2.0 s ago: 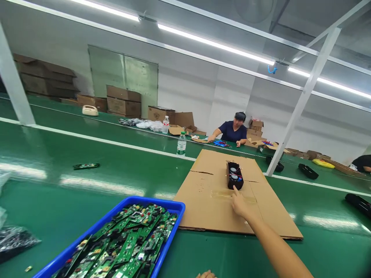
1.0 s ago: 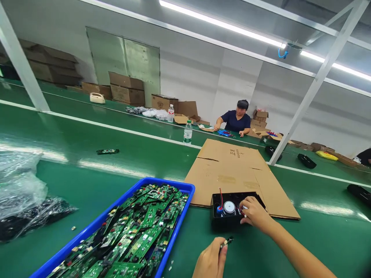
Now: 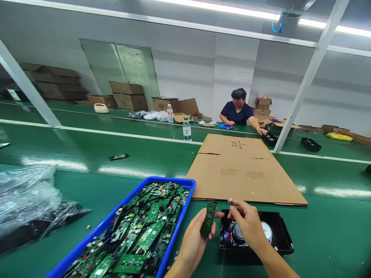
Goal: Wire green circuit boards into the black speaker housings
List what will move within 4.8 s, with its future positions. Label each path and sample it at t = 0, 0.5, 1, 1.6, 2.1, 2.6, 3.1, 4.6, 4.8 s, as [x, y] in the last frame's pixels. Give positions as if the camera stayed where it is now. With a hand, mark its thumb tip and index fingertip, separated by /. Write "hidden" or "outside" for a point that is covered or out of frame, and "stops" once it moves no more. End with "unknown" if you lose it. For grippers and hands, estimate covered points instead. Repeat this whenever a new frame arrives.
green circuit board: [209, 219] [211, 221] [210, 222] [213, 226] [213, 226] [213, 226] [215, 233] [242, 224] [244, 224]
left hand: [210, 208]/[218, 214] [215, 224]/[217, 213] [212, 224]/[211, 212] [220, 233]/[218, 218] [221, 237]/[218, 219] [222, 235]/[219, 222] [221, 238]/[218, 229] [248, 225]/[247, 220] [248, 225]/[246, 218]
right hand: [229, 205]/[225, 203] [227, 214]/[224, 218] [222, 221]/[219, 226] [222, 222]/[221, 228] [221, 224]/[219, 230] [221, 224]/[217, 232] [255, 228]/[248, 232] [254, 228]/[250, 240] [253, 228]/[251, 240]

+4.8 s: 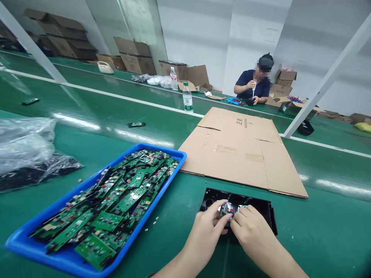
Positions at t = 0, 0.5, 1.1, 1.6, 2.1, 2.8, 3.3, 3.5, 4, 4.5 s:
green circuit board: [227, 211] [227, 212] [231, 218] [227, 213] stops
right hand: [237, 217]/[233, 227] [239, 216]/[233, 210] [245, 217]/[239, 212] [241, 218]/[244, 226] [242, 206]/[242, 207] [241, 202]/[238, 207] [242, 205]/[237, 207] [243, 202]/[238, 206] [235, 213]/[234, 219] [236, 215]/[230, 209]

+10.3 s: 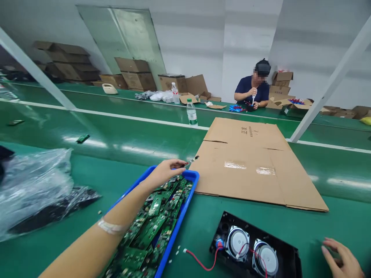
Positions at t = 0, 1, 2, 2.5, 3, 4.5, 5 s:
green circuit board: [190, 162] [172, 259] [186, 250] [210, 261] [232, 271] [247, 267] [246, 268]
left hand: [189, 168]/[188, 166] [169, 250]/[179, 232] [186, 262]/[189, 228] unknown
right hand: [324, 248]/[324, 246] [188, 254]/[181, 260] [195, 250]/[190, 249] [252, 251]/[239, 244] [266, 260]/[258, 268] [257, 261]/[252, 276] [254, 258]/[251, 269]

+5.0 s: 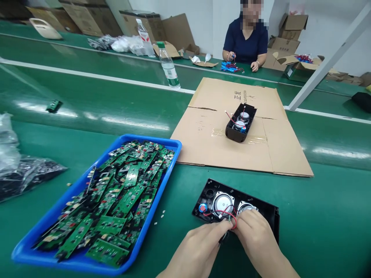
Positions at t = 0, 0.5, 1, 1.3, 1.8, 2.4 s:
green circuit board: [225, 231] [214, 235] [211, 233] [219, 219] [223, 220] [226, 221]
left hand: [213, 234]/[234, 226] [211, 239]/[223, 229] [211, 237]/[220, 225] [219, 220]/[225, 209] [222, 223]/[228, 210] [221, 224]/[234, 216]
right hand: [234, 221]/[231, 228] [223, 227]/[224, 219] [245, 206]/[239, 204] [244, 217]/[237, 222] [240, 219]/[234, 224] [237, 220]/[235, 223]

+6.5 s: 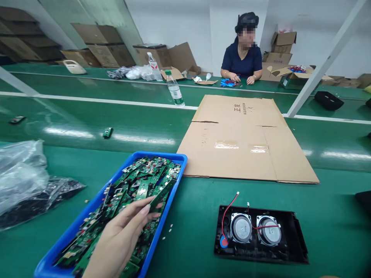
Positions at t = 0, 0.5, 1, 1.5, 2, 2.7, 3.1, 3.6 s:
green circuit board: [161, 197] [204, 203] [217, 208] [223, 224] [221, 229] [216, 230] [219, 235] [225, 234]
left hand: [152, 205]/[152, 201] [196, 212]/[198, 212] [207, 220]/[212, 220] [214, 246]/[217, 231] [208, 235]/[210, 214] [210, 226]/[216, 213] [219, 236]/[224, 217] [226, 243]/[231, 221]

